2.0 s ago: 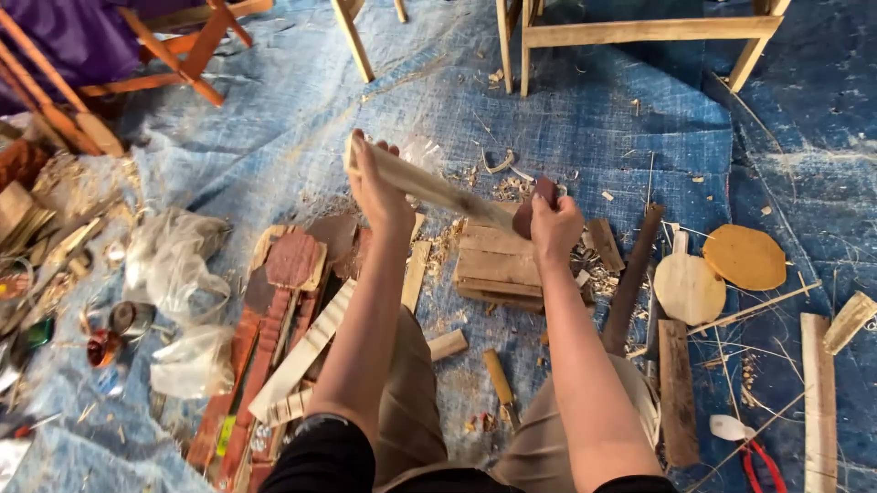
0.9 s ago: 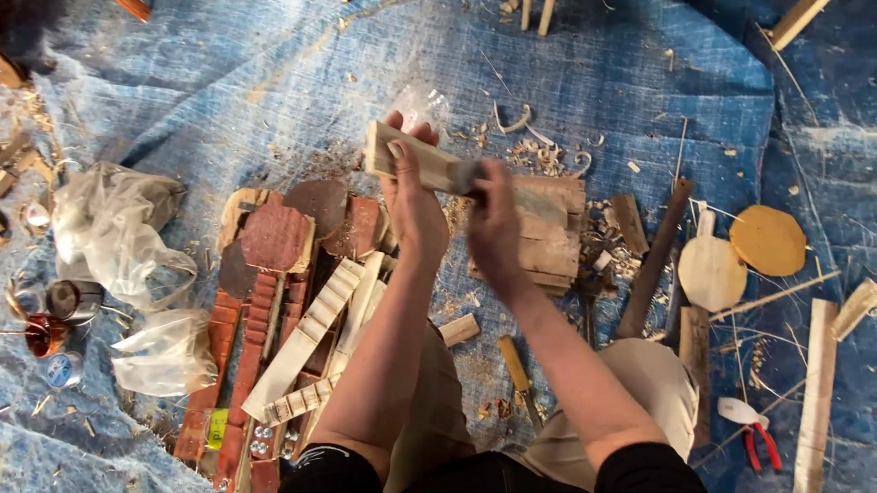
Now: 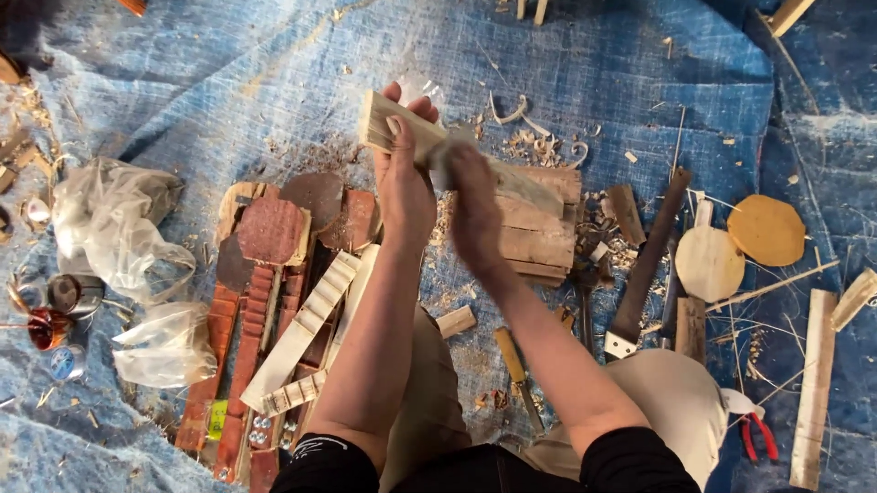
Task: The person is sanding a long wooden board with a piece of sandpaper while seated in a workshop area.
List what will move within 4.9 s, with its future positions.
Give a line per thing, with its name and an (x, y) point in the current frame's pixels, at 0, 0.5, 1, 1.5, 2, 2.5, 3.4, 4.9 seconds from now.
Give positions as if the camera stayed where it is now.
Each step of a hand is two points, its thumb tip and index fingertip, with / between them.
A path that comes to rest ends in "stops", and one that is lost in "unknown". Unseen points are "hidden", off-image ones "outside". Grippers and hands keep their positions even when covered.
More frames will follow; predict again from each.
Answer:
long pale wooden board: (463, 159) (459, 163) (458, 162) (465, 155) (462, 162) (450, 164) (460, 170) (465, 180)
reddish-brown sandpaper piece: (448, 159) (518, 190) (535, 195) (443, 161) (527, 192) (519, 188) (496, 273) (511, 284)
left hand: (402, 125)/(397, 89) (400, 125)/(396, 95) (393, 126)/(387, 92) (407, 120)/(400, 83) (401, 125)/(395, 87) (406, 133)/(400, 100) (422, 146)/(424, 116) (404, 150)/(419, 123)
right hand: (456, 167)/(428, 164) (512, 180)/(511, 173) (533, 191)/(535, 179) (443, 182)/(438, 163) (515, 196)/(517, 190) (530, 197)/(519, 187) (504, 250)/(500, 255) (517, 263)/(516, 265)

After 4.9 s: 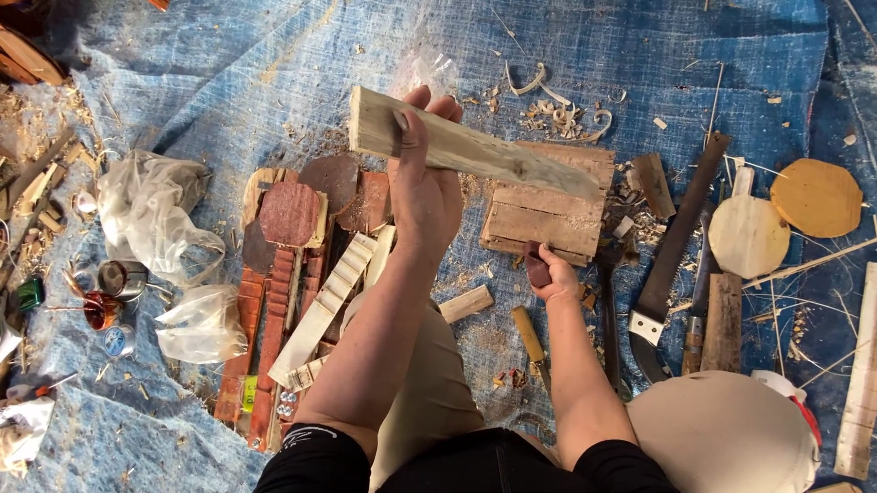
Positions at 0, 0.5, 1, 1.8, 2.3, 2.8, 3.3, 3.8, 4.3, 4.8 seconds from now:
long pale wooden board: (474, 152) (474, 149) (472, 139) (503, 134) (501, 124) (525, 129) (507, 122) (483, 134) (483, 152) (527, 147)
reddish-brown sandpaper piece: (536, 264) (535, 264) (612, 233) (738, 92) (654, 96) (528, 129) (609, 106) (634, 126) (554, 193) (550, 202)
left hand: (408, 123)/(424, 94) (408, 118)/(424, 91) (388, 109)/(407, 82) (333, 130)/(366, 104) (342, 128)/(369, 100) (372, 124)/(401, 100) (363, 122)/(390, 95) (350, 119)/(378, 92) (437, 121)/(465, 95) (492, 106)/(469, 71)
right hand: (542, 243)/(541, 245) (540, 242)/(538, 244) (609, 203)/(604, 208) (741, 118)/(735, 94) (658, 106)/(629, 98) (533, 163)/(516, 147) (610, 123)/(595, 100) (649, 129)/(638, 115) (533, 191)/(517, 141) (517, 184)/(528, 200)

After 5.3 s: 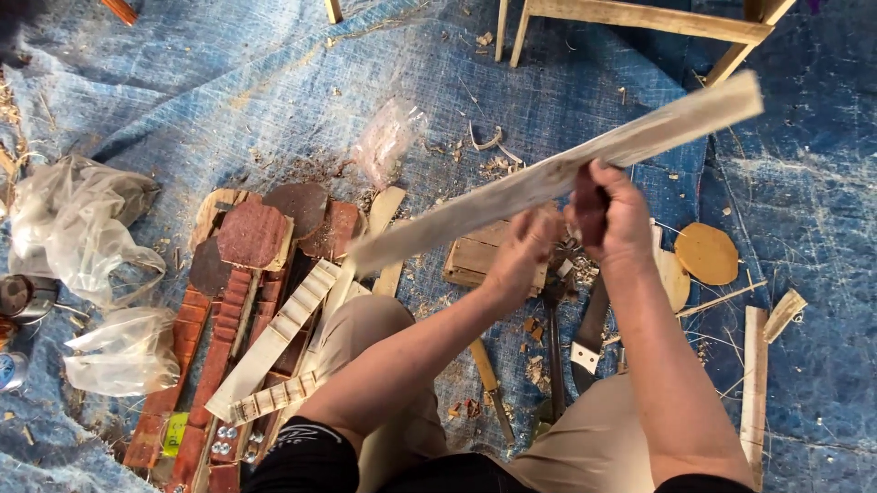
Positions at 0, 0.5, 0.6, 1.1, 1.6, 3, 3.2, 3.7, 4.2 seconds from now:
long pale wooden board: (555, 177) (451, 203) (462, 200) (459, 204) (467, 201) (466, 202) (467, 200) (463, 197) (475, 189)
reddish-brown sandpaper piece: (589, 205) (670, 170) (630, 166) (625, 159) (590, 154) (636, 150) (554, 175) (634, 146) (585, 154)
left hand: (550, 212)/(547, 208) (494, 180)/(486, 159) (499, 183)/(494, 159) (489, 185)/(495, 169) (485, 182)/(493, 165) (481, 183)/(494, 168) (478, 177)/(491, 161) (474, 178)/(491, 162) (460, 173)/(482, 158)
right hand: (592, 164)/(595, 179) (656, 166)/(664, 161) (629, 172)/(625, 161) (637, 162)/(626, 150) (597, 157)/(583, 149) (638, 157)/(626, 150) (548, 180)/(535, 172) (637, 160)/(623, 149) (570, 169)/(551, 160)

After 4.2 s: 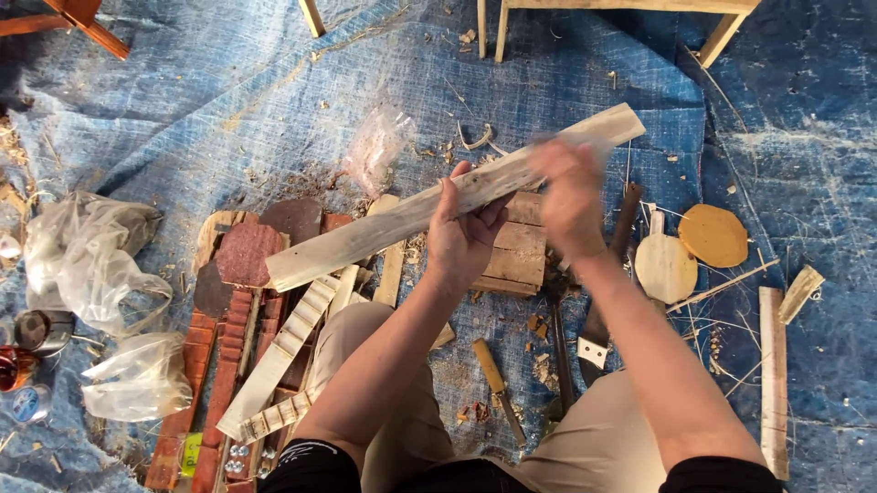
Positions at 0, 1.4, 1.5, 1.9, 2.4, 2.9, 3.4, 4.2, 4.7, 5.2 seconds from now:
long pale wooden board: (458, 196) (459, 202) (460, 206) (454, 204) (439, 206) (448, 206) (448, 196) (448, 197) (445, 200) (441, 212)
reddish-brown sandpaper piece: (565, 151) (558, 149) (618, 139) (519, 183) (591, 152) (614, 140) (532, 166) (578, 135) (500, 198) (560, 155)
left hand: (441, 181)/(463, 163) (457, 186)/(475, 164) (459, 188)/(480, 165) (460, 182)/(476, 159) (460, 184)/(476, 159) (456, 183)/(477, 160) (441, 181)/(462, 158) (439, 183)/(459, 159) (442, 183)/(460, 158) (457, 190)/(473, 161)
right hand: (551, 168)/(531, 160) (551, 157)/(529, 141) (618, 147)/(602, 133) (504, 204)/(486, 192) (591, 162)/(568, 157) (610, 142)/(596, 134) (517, 183)/(500, 175) (573, 148)/(551, 138) (474, 221)/(456, 213) (549, 167)/(535, 162)

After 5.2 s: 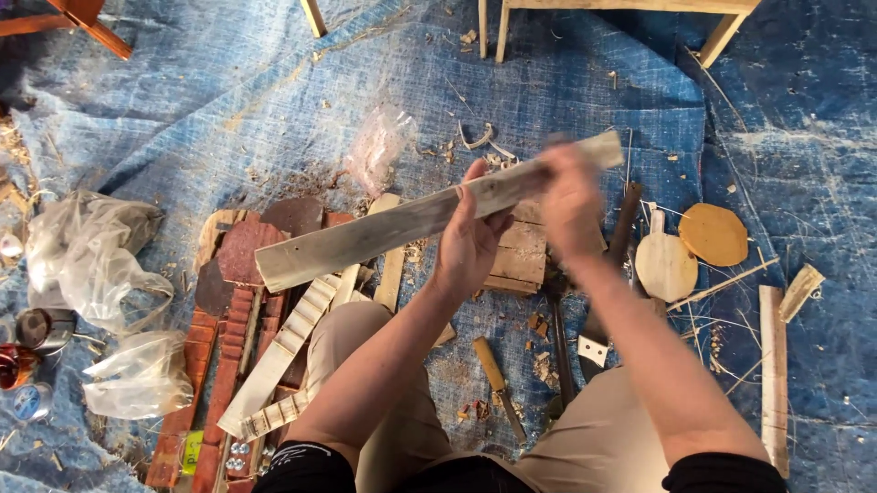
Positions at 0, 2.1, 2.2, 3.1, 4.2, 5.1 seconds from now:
long pale wooden board: (441, 210) (431, 190) (421, 189) (406, 196) (416, 196) (420, 201)
reddish-brown sandpaper piece: (559, 153) (677, 171) (680, 165) (550, 137) (661, 141) (494, 176)
left hand: (457, 187)/(473, 160) (456, 177)/(460, 152) (457, 176)/(460, 161) (436, 172)/(441, 176) (457, 189)/(433, 153) (452, 177)/(445, 161)
right hand: (549, 165)/(535, 160) (685, 195)/(711, 172) (706, 170)/(706, 159) (554, 164)/(530, 154) (681, 148)/(680, 145) (503, 190)/(486, 182)

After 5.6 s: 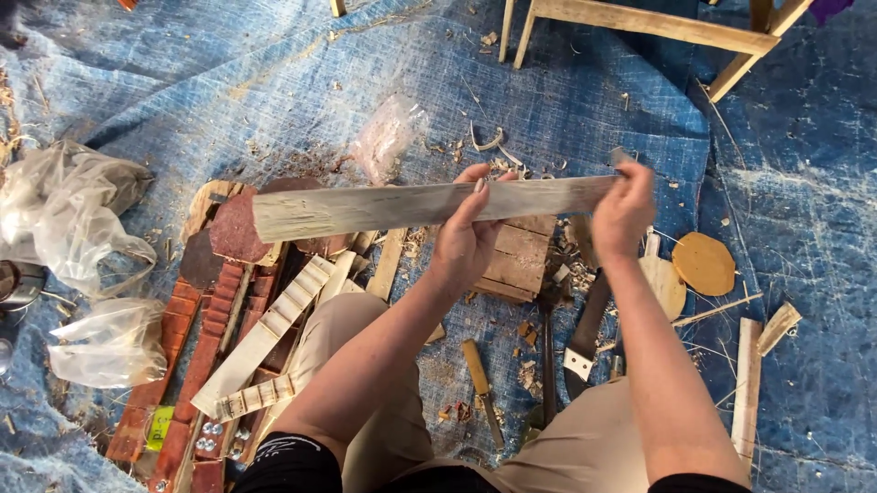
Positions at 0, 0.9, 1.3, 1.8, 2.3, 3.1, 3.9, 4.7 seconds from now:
long pale wooden board: (444, 203) (439, 192) (439, 196) (447, 181) (423, 183) (436, 194) (449, 187) (412, 193)
reddish-brown sandpaper piece: (622, 164) (510, 188) (616, 158) (534, 182) (666, 187) (577, 168) (686, 159) (548, 178)
left hand: (482, 184)/(481, 165) (469, 171)/(471, 158) (459, 168)/(465, 159) (437, 159)/(442, 148) (447, 155)/(452, 141) (472, 172)/(483, 152) (492, 178)/(501, 160) (465, 172)/(469, 180)
right hand: (620, 178)/(614, 170) (498, 213)/(483, 207) (619, 172)/(615, 164) (522, 202)/(512, 199) (695, 180)/(698, 175) (582, 176)/(580, 170) (686, 165)/(685, 162) (546, 183)/(544, 175)

